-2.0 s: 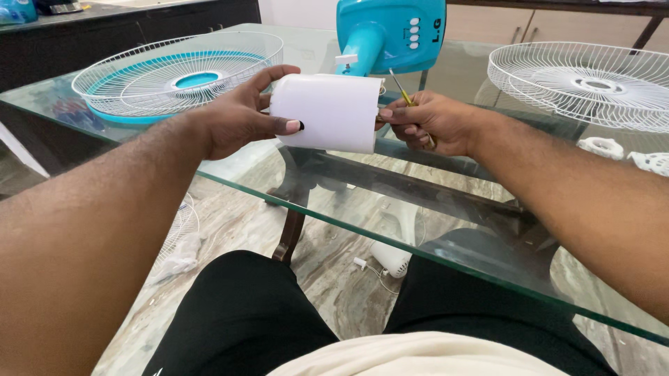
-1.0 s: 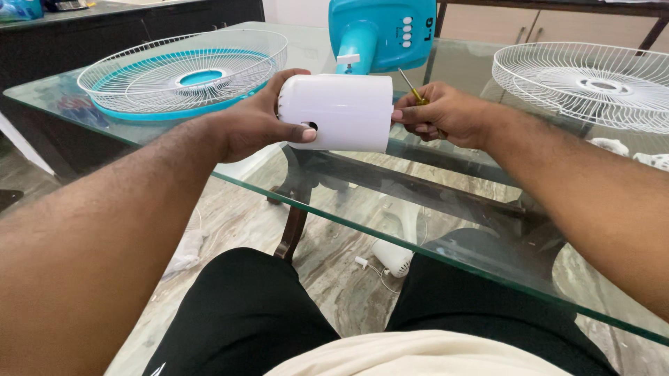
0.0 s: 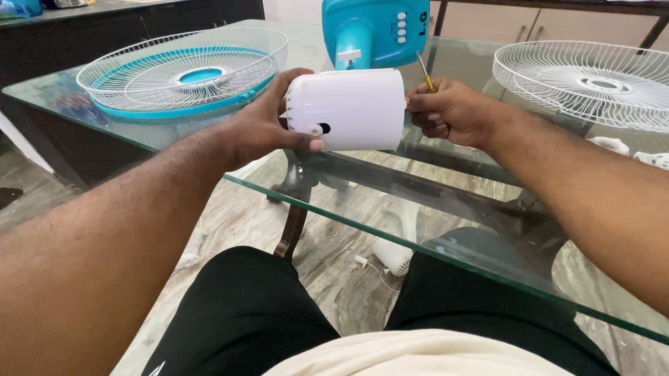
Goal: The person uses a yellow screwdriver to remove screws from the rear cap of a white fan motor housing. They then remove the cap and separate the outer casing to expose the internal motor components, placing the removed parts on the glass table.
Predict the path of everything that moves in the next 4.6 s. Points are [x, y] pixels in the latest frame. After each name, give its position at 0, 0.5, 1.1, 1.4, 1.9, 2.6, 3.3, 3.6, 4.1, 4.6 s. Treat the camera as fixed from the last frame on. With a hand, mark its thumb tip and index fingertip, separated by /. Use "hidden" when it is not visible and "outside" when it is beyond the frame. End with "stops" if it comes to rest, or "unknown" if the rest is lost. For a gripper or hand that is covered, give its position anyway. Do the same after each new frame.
white plastic motor casing: [346, 110] [347, 110] [349, 109] [349, 112] [350, 111] [345, 109] [303, 111] [292, 111] [253, 110] [213, 79]
teal fan body with motor: [356, 46] [356, 43] [355, 42] [352, 45] [354, 46] [356, 44] [361, 55] [360, 57] [357, 61] [358, 63]
left hand: [323, 150]/[309, 71] [323, 143]/[313, 74] [326, 135]/[308, 73] [330, 135]/[309, 75] [329, 135]/[310, 78] [325, 138]/[304, 75] [283, 143]/[266, 76] [271, 142]/[256, 75] [227, 144]/[218, 74] [187, 132]/[193, 70]

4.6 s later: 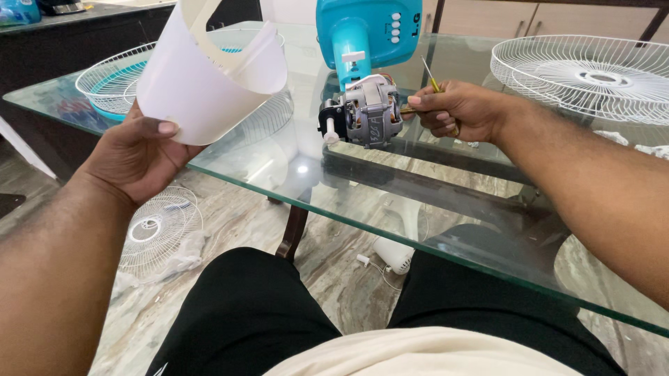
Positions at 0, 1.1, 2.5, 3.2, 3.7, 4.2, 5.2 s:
white plastic motor casing: [207, 78] [167, 36] [161, 57] stops
left hand: [183, 133]/[188, 70] [165, 57]/[93, 24] [276, 53]/[291, 28] [281, 57]/[290, 59] [238, 135]/[230, 166] [263, 260]/[219, 268] [313, 97]/[324, 97]
right hand: [414, 99]/[409, 115] [416, 93]/[414, 111] [411, 97]/[406, 114] [408, 101]/[406, 116] [407, 97]/[405, 113] [410, 99]/[411, 109] [425, 101]/[427, 102]

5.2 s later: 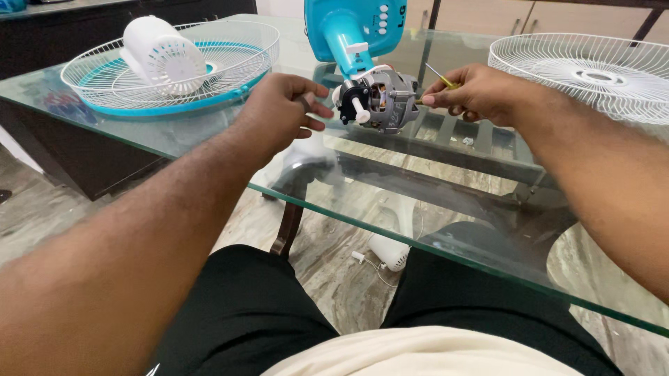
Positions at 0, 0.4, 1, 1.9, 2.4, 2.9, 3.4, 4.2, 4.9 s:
yellow screwdriver: [450, 85] [458, 98] [467, 80] [479, 74] stops
left hand: [315, 97]/[326, 97] [348, 105]/[340, 81] [375, 111]/[358, 90] [380, 112]/[377, 96] [375, 103]/[374, 91] [383, 106]/[382, 95] [382, 97]/[388, 101] [373, 117]/[386, 92] [231, 70]/[209, 67]
right hand: [427, 102]/[428, 102] [426, 89]/[431, 100] [443, 87]/[450, 96] [460, 80]/[460, 87] stops

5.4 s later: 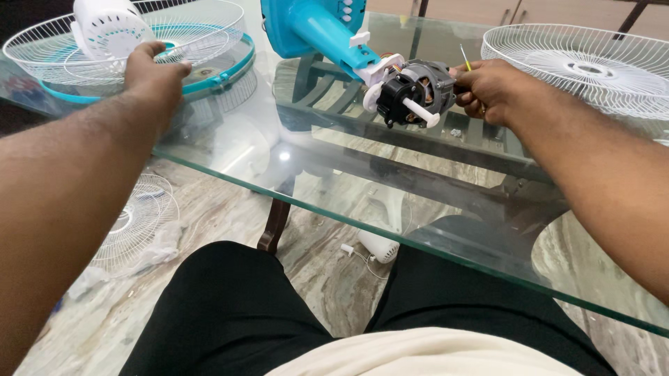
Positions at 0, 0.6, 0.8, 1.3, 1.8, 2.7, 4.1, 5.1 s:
yellow screwdriver: [468, 68] [468, 69] [469, 69] [473, 70] [469, 71] [471, 74] [452, 66] [422, 136]
teal fan body with motor: [351, 51] [351, 51] [354, 52] [355, 51] [352, 53] [350, 52] [334, 49] [337, 52]
left hand: [188, 67]/[162, 48] [166, 64]/[128, 44] [158, 64]/[127, 39] [375, 105]/[386, 96] [370, 108]/[378, 93] [370, 97]/[382, 85] [364, 76]/[359, 91] [367, 94]/[374, 83]
right hand: [452, 70]/[450, 80] [451, 71]/[448, 78] [453, 72]/[452, 78] [463, 73]/[460, 77] [458, 72]/[457, 81] [456, 72]/[455, 84] [439, 55]/[443, 71] [416, 114]/[408, 133]

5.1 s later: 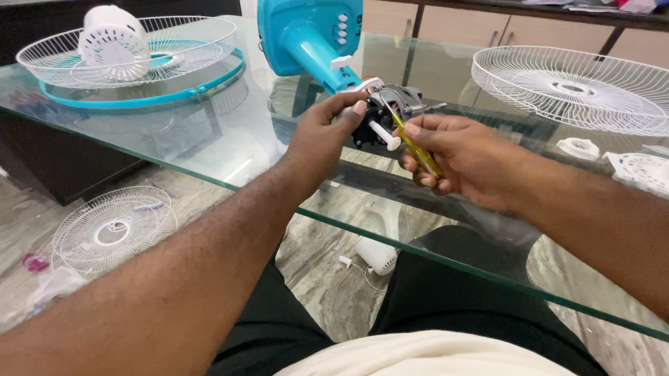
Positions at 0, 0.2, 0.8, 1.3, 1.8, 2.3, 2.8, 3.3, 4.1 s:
right hand: [408, 126]/[401, 144] [413, 133]/[406, 154] [414, 139]/[403, 161] [411, 131]/[396, 161] [417, 131]/[403, 158] [419, 132]/[398, 159] [422, 133]/[420, 155] [412, 134]/[409, 160] [413, 132]/[409, 157]

